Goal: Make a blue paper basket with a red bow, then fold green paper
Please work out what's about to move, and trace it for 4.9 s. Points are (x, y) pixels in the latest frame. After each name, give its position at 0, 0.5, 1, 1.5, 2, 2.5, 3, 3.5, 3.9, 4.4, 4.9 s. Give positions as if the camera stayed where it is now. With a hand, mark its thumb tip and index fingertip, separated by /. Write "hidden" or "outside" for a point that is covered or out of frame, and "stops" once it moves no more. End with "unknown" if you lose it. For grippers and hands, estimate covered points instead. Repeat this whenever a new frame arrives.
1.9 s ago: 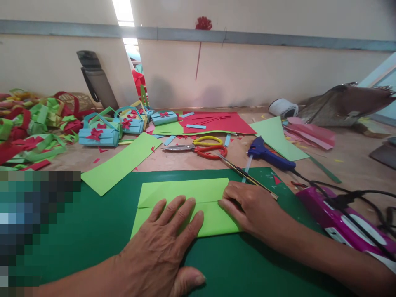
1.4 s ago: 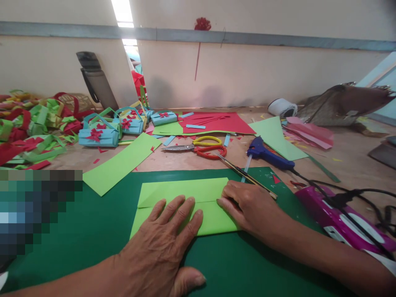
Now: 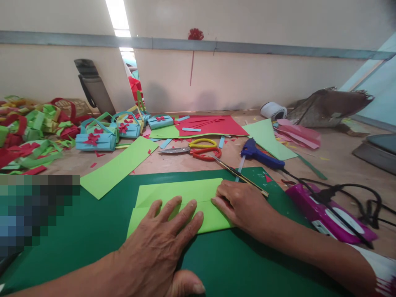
left hand: (214, 294)/(203, 217) outside/(203, 219) (209, 290)/(204, 220) (203, 285)/(203, 223) (204, 286)/(207, 223) (203, 290)/(209, 225) (204, 287)/(211, 227) outside/(216, 233) outside/(209, 236) (153, 290)/(171, 243) (118, 279)/(136, 251)
right hand: (215, 197)/(222, 206) (225, 194)/(223, 198) (211, 265)/(211, 210) outside/(219, 225) (242, 246)/(226, 237) (231, 244)/(204, 237) (270, 240)/(236, 233) (254, 224)/(234, 225) (214, 217)/(219, 227) stops

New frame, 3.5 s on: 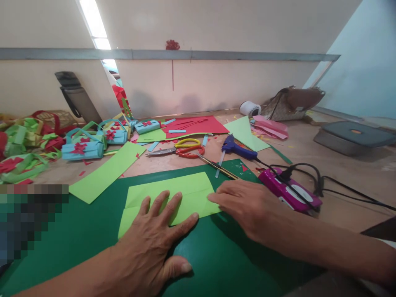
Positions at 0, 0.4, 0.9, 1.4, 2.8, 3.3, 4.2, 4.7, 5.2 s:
creased lime green paper sheet: (170, 198) (168, 200) (171, 199) (171, 199) (172, 200) (171, 200) (176, 205) (174, 215) (177, 206)
left hand: (191, 275)/(198, 217) (189, 273)/(193, 221) (145, 272)/(160, 232) (112, 268)/(128, 243) (158, 216)/(149, 187) (139, 210)/(133, 189) (173, 234)/(175, 194) (157, 245)/(165, 229) (149, 218)/(150, 231)
right hand: (226, 203)/(211, 208) (197, 205)/(202, 213) (197, 203)/(202, 213) (197, 203)/(202, 214) (191, 208)/(188, 183) (208, 196)/(202, 186) (191, 176)/(180, 167) (194, 176)/(180, 167) (212, 183)/(197, 187)

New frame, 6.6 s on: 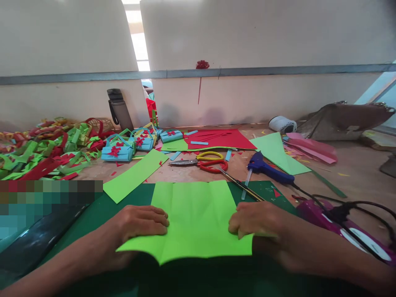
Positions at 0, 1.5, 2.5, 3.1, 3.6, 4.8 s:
creased lime green paper sheet: (197, 224) (203, 213) (198, 221) (201, 216) (203, 216) (201, 212)
left hand: (159, 253)/(174, 241) (159, 220)/(152, 186) (224, 262)/(215, 215) (210, 235)/(209, 206) (213, 236)/(209, 200) (218, 239)/(207, 197)
right hand: (244, 232)/(242, 241) (236, 210)/(230, 180) (223, 214)/(216, 222) (222, 207)/(217, 210) (224, 210)/(220, 210) unknown

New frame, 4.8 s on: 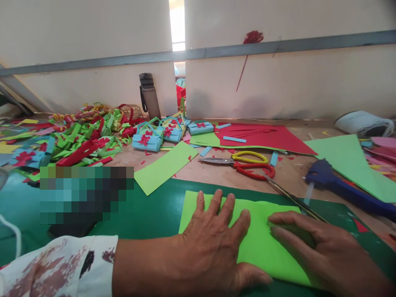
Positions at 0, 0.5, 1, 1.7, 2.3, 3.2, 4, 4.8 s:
creased lime green paper sheet: (246, 233) (245, 229) (244, 230) (244, 230) (239, 229) (229, 229) stops
left hand: (281, 285)/(251, 212) (278, 276)/(249, 211) (279, 282)/(248, 209) (269, 266)/(246, 208) (257, 257)/(248, 212) (245, 253)/(246, 214) (248, 255)/(245, 214) (249, 263)/(252, 223)

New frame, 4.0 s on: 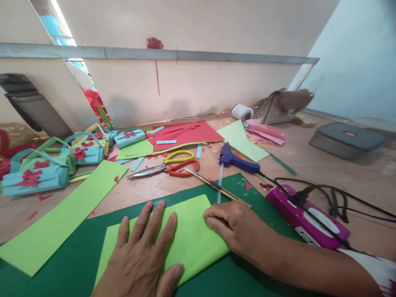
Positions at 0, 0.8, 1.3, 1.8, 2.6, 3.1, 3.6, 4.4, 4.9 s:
creased lime green paper sheet: (166, 244) (164, 244) (164, 241) (163, 247) (163, 251) (165, 249) (164, 246) (163, 252) (162, 249)
left hand: (181, 261)/(177, 217) (183, 269)/(183, 222) (181, 265)/(186, 223) (179, 262)/(183, 220) (178, 262)/(179, 219) (184, 268)/(179, 218) (178, 266)/(178, 219) (74, 292)/(85, 237) outside/(165, 249)
right hand: (208, 218)/(209, 232) (210, 217)/(220, 229) (208, 214)/(211, 219) (193, 277)/(181, 234) outside/(183, 278) outside/(219, 255) outside/(183, 269) outside/(185, 271) outside/(184, 271)

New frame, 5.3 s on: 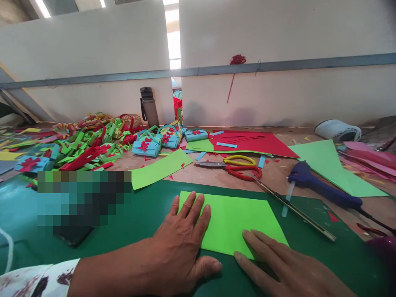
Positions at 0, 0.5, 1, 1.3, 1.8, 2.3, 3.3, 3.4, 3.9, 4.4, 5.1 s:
creased lime green paper sheet: (226, 224) (225, 223) (224, 224) (223, 224) (223, 225) (225, 225) (226, 219) (227, 220) (231, 168) (229, 206) (231, 188)
left hand: (225, 269)/(212, 210) outside/(248, 269) outside/(256, 272) outside/(266, 272) outside/(269, 273) outside/(222, 264) (172, 249)/(179, 239) (206, 262)/(212, 241) (212, 176)/(218, 188) (216, 189)/(224, 185) (218, 180)/(219, 181)
right hand: (274, 279)/(238, 256) (274, 291)/(243, 263) outside/(279, 273) outside/(300, 279) (293, 283)/(267, 267) (300, 273)/(266, 264) (282, 273)/(275, 281) (279, 270)/(269, 275) (303, 232)/(332, 188) (267, 233)/(262, 250) (265, 223)/(270, 233)

